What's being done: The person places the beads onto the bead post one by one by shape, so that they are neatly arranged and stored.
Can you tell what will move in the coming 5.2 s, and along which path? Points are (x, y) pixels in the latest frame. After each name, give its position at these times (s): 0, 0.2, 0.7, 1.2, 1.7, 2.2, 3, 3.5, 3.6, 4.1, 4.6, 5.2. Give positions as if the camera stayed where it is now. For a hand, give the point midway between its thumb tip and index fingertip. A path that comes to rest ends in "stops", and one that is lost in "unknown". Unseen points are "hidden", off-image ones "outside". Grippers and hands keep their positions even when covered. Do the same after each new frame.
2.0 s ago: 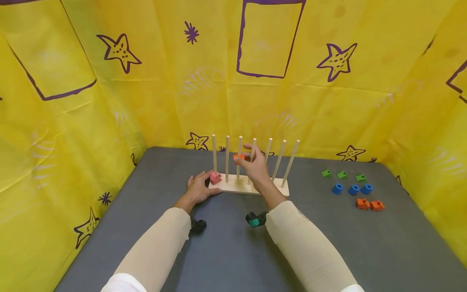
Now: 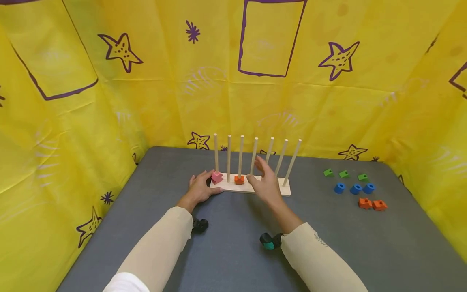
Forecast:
right hand: (249, 165) (255, 161) (283, 156) (314, 156) (362, 162) (379, 173) (372, 191) (370, 195) (368, 195) (365, 197) (364, 198) (361, 199)

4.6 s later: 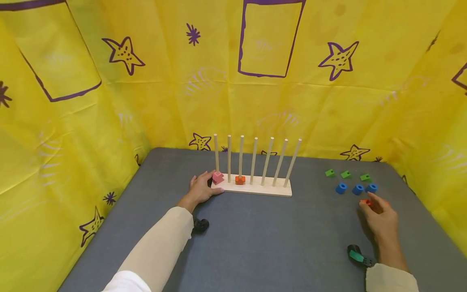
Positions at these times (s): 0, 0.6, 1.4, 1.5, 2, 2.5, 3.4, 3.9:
orange square bead: (366, 203) (365, 204) (362, 204) (362, 204) (361, 205) (362, 196) (341, 169) (330, 155)
right hand: (366, 199) (363, 200) (361, 202) (361, 202) (359, 203) (361, 194) (339, 168) (325, 154)

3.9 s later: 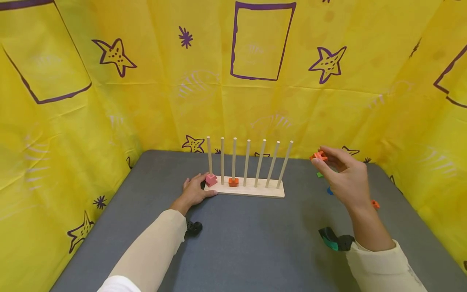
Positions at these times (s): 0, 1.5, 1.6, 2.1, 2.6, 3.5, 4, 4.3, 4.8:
orange square bead: (319, 157) (262, 131) (258, 129) (245, 126) (237, 132) (235, 142) (235, 148) (235, 151) (235, 153)
right hand: (316, 155) (255, 129) (251, 128) (237, 124) (229, 128) (227, 139) (228, 143) (232, 140) (231, 147)

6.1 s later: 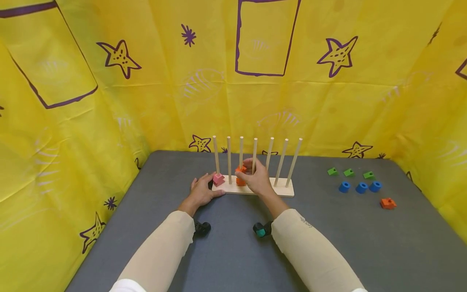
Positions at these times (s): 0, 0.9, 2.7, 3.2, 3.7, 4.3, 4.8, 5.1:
right hand: (237, 168) (242, 170) (316, 168) (351, 165) (381, 166) (405, 172) (408, 182) (409, 187)

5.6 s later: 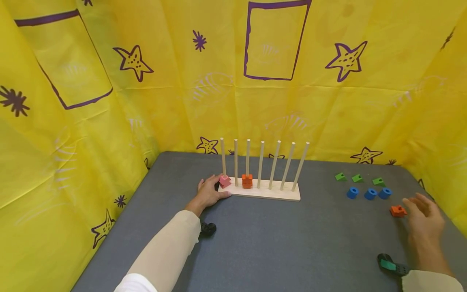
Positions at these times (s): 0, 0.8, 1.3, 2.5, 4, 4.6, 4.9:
orange square bead: (398, 211) (398, 210) (400, 210) (395, 174) (306, 129) (262, 125) (253, 127)
right hand: (412, 197) (400, 205) (403, 206) (397, 172) (305, 129) (259, 124) (250, 126)

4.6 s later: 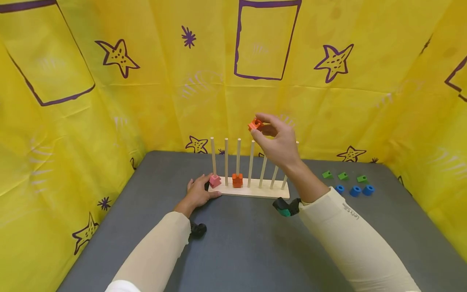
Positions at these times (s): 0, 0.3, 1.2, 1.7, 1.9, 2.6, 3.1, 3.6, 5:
orange square bead: (255, 125) (247, 127) (238, 135) (238, 141) (238, 145) (238, 154) (237, 165) (237, 171) (238, 171)
right hand: (251, 123) (241, 125) (234, 133) (234, 138) (235, 140) (236, 149) (235, 159) (236, 165) (299, 164)

